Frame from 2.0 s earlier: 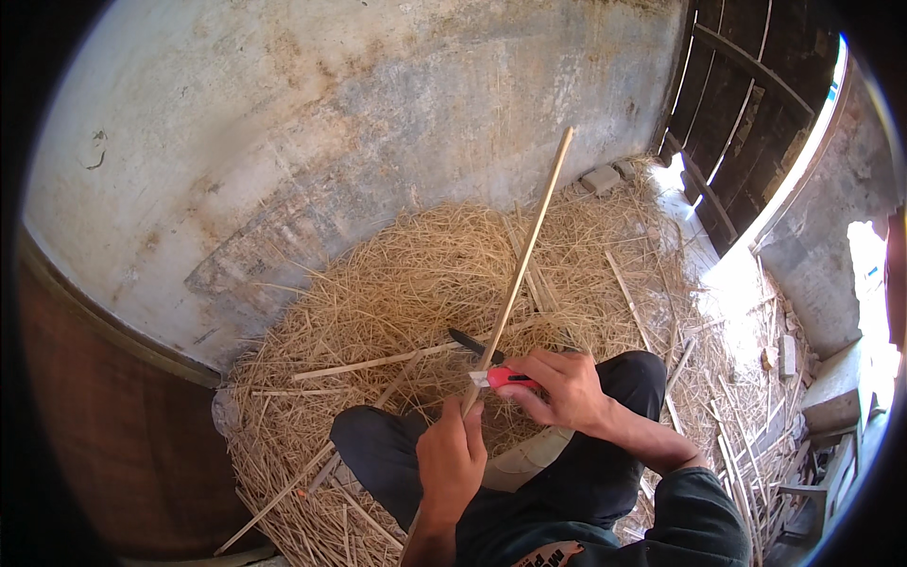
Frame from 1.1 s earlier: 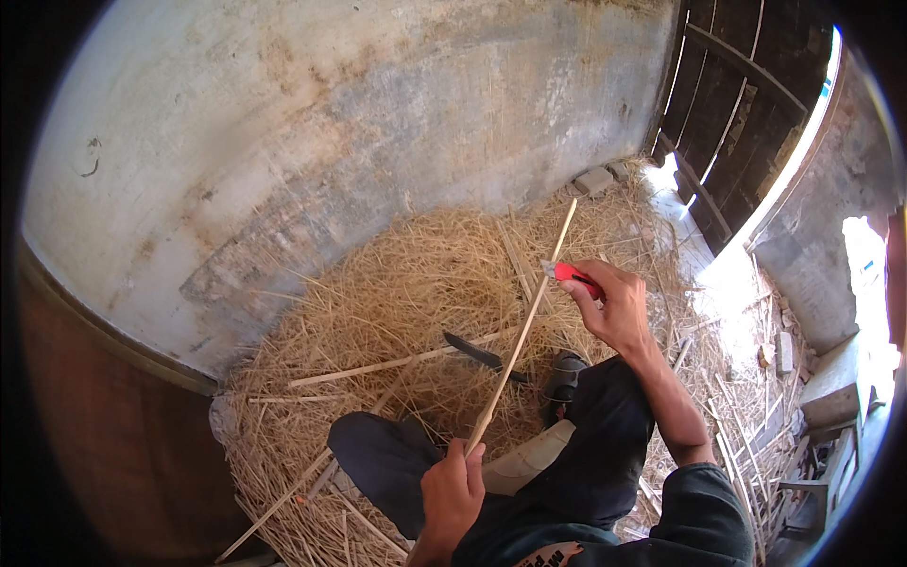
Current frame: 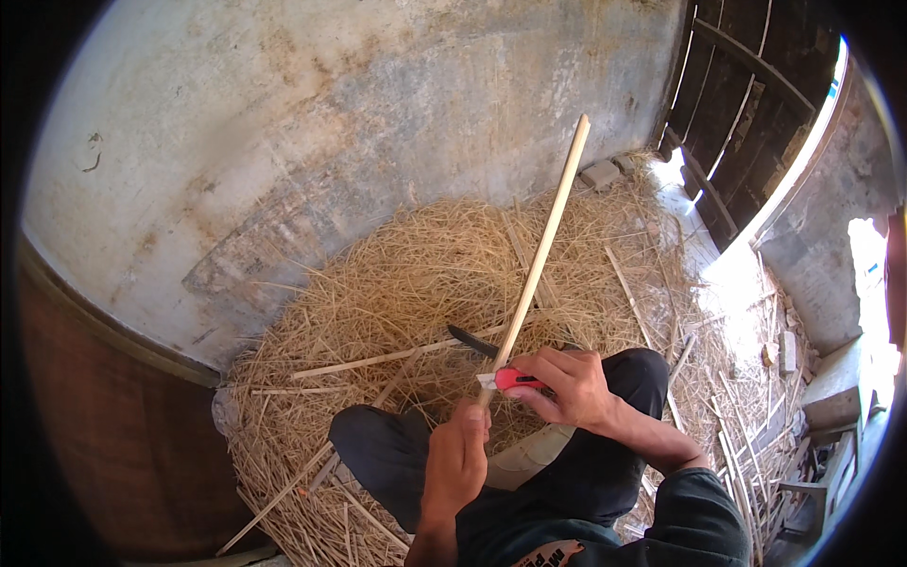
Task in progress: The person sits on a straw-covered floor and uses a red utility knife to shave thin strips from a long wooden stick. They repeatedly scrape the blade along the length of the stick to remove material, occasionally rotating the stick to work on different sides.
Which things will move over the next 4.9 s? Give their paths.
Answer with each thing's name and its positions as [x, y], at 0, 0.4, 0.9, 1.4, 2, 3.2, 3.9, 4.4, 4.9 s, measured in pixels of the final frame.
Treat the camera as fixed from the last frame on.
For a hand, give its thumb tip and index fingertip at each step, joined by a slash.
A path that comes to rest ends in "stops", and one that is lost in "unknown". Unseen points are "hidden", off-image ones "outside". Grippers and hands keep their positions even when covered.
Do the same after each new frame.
long flat wooden stick: [533, 279] [526, 286] [529, 348] [488, 310] [517, 286] [510, 359] [529, 316] [532, 315] [533, 323]
red utility knife: [514, 380] [520, 365] [607, 215] [594, 245] [505, 382] [627, 186] [586, 243] [590, 246] [596, 252]
left hand: [472, 406]/[484, 429] [470, 409]/[484, 431] [464, 455]/[473, 476] [443, 425]/[455, 440] [476, 408]/[469, 411] [463, 460]/[458, 468] [468, 423]/[484, 438] [485, 411]/[491, 396] [469, 412]/[500, 422]
right hand: [510, 393]/[515, 365] [515, 379]/[522, 354] [600, 221]/[602, 213] [595, 255]/[598, 255] [504, 394]/[506, 365] [623, 191]/[625, 186] [548, 255]/[547, 258] [556, 255]/[542, 253] [564, 261]/[544, 245]

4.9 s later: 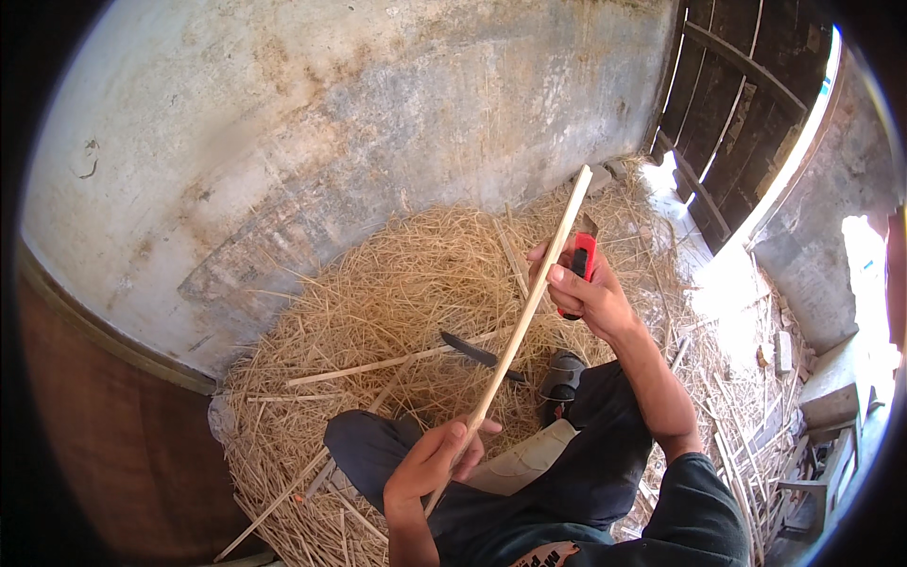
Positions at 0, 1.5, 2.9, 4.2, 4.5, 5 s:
long flat wooden stick: [520, 329] [504, 286] [478, 315] [492, 320] [489, 333] [486, 316]
red utility knife: [582, 258] [511, 358] [521, 334] [523, 321] [545, 250] [513, 353]
left hand: [459, 418]/[491, 427] [462, 412]/[468, 424] [437, 424]/[453, 447] [449, 442]/[459, 454] [450, 449]/[461, 467] [446, 429]/[458, 443]
right hand: [550, 267]/[530, 252] [511, 359]/[512, 333] [514, 340]/[515, 320] [515, 328]/[518, 307] [545, 256]/[547, 243] [507, 360]/[510, 340]

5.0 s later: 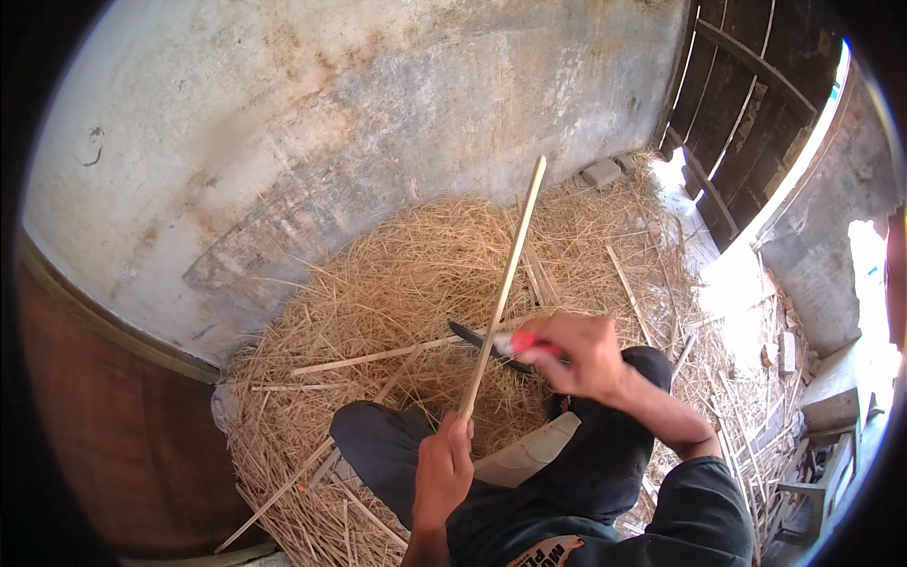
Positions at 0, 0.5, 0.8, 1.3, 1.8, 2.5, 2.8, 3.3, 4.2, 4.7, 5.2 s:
long flat wooden stick: [500, 306] [505, 281] [496, 288] [518, 346] [488, 330] [524, 335] [522, 322] [530, 327] [511, 279] [506, 285] [510, 323]
red utility knife: [529, 343] [507, 366] [504, 360] [605, 162] [578, 250] [580, 265] [580, 264] [591, 261] [514, 341] [523, 321] [573, 232]
left hand: [457, 420]/[468, 435] [467, 403]/[475, 415] [461, 411]/[468, 422] [463, 454]/[469, 469] [432, 426]/[467, 459] [485, 410]/[497, 391] [487, 407]/[498, 393] [486, 411]/[500, 396] [477, 395]/[485, 383] [472, 394]/[476, 401] [464, 428]/[469, 438]
right hand: [522, 351]/[525, 330] [501, 384]/[505, 356] [503, 376]/[505, 347] [595, 173]/[598, 174] [564, 260]/[568, 258] [551, 275]/[527, 265] [549, 269]/[535, 264] [556, 276]/[543, 255] [509, 359]/[515, 327] [519, 335]/[523, 311] [568, 238]/[569, 222]

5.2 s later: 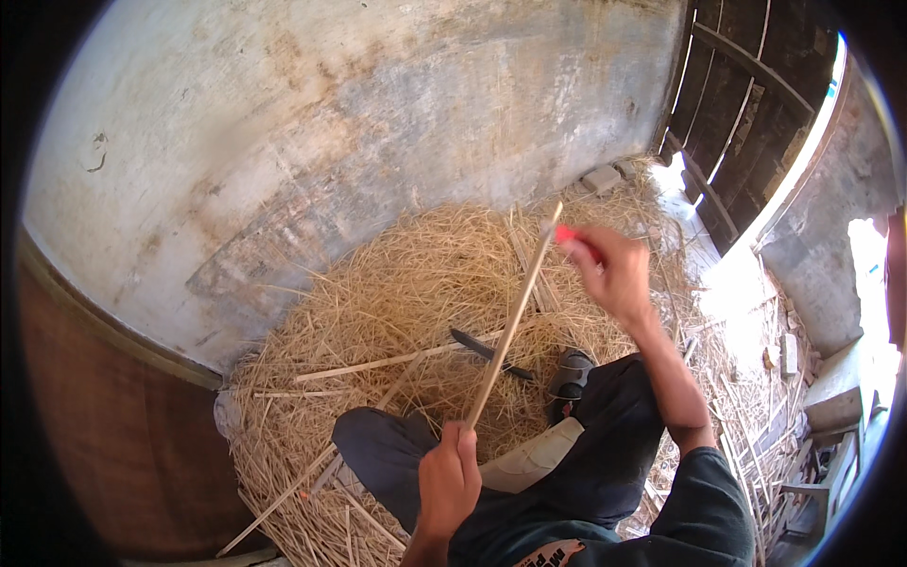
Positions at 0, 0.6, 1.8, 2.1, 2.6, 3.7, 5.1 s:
long flat wooden stick: [510, 329] [500, 302] [510, 342] [498, 336] [513, 314] [467, 321] [494, 326]
red utility knife: [571, 238] [512, 362] [580, 239] [581, 264] [522, 345] [607, 239] [534, 313]
left hand: [466, 432]/[471, 442] [469, 409]/[469, 415] [468, 443]/[466, 449] [456, 434]/[468, 448] [466, 418]/[489, 432] [424, 422]/[453, 447] [447, 429]/[473, 460]
right hand: [565, 244]/[567, 229] [507, 379]/[513, 351] [583, 236]/[587, 225] [569, 275]/[570, 261] [511, 363]/[518, 341] [590, 216]/[575, 222] [530, 317]/[532, 295]

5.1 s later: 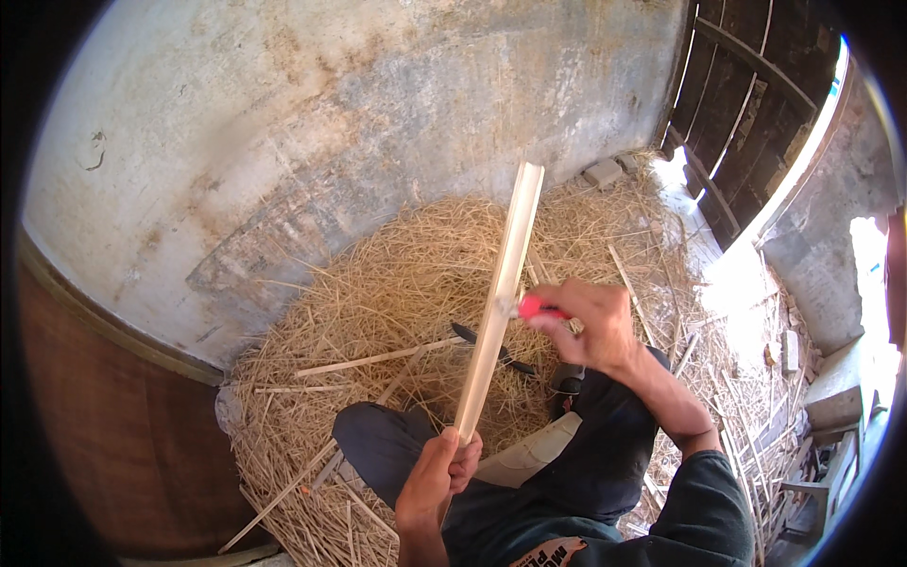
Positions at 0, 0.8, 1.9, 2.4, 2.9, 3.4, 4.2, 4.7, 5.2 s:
long flat wooden stick: [496, 320] [502, 340] [502, 342] [487, 349] [486, 371] [479, 311] [493, 333] [479, 332] [494, 318]
red utility knife: [537, 308] [550, 308] [561, 278] [554, 255] [620, 182] [512, 354] [545, 275] [536, 333] [510, 364]
left hand: [448, 425]/[475, 456] [450, 420]/[480, 445] [467, 431]/[471, 465] [456, 441]/[460, 472] [448, 457]/[453, 485] [453, 411]/[469, 427] [461, 435]/[466, 448] [449, 431]/[460, 455] [469, 417]/[469, 429]
right hand: [533, 312]/[535, 289] [541, 323]/[545, 299] [550, 288]/[553, 272] [548, 263]/[553, 244] [611, 190]/[612, 180] [507, 367]/[507, 341] [543, 276]/[540, 262] [532, 343]/[532, 319] [510, 380]/[512, 352]

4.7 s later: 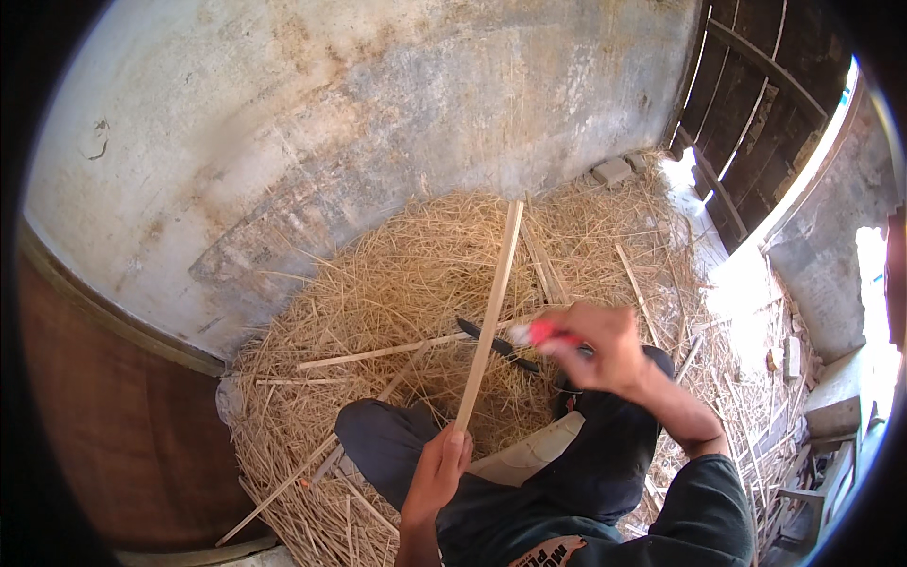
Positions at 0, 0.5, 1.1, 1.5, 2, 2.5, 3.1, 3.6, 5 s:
long flat wooden stick: [488, 330] [503, 317] [497, 355] [505, 322] [502, 346] [497, 342] [516, 356] [479, 343] [511, 314]
red utility knife: [547, 333] [519, 364] [612, 240] [521, 375] [558, 298] [540, 341] [587, 269] [584, 264] [523, 350]
left hand: [455, 430]/[464, 454] [475, 417]/[474, 428] [466, 449]/[467, 458] [477, 418]/[472, 431] [473, 441]/[470, 449] [473, 431]/[465, 441] [482, 448]/[472, 458] [460, 430]/[458, 435] [474, 414]/[477, 423]
right hand: [543, 343]/[543, 319] [519, 380]/[522, 351] [599, 251]/[599, 240] [520, 387]/[523, 362] [553, 301]/[553, 282] [538, 347]/[536, 328] [581, 271]/[582, 258] [578, 274]/[580, 265] [523, 358]/[525, 337]

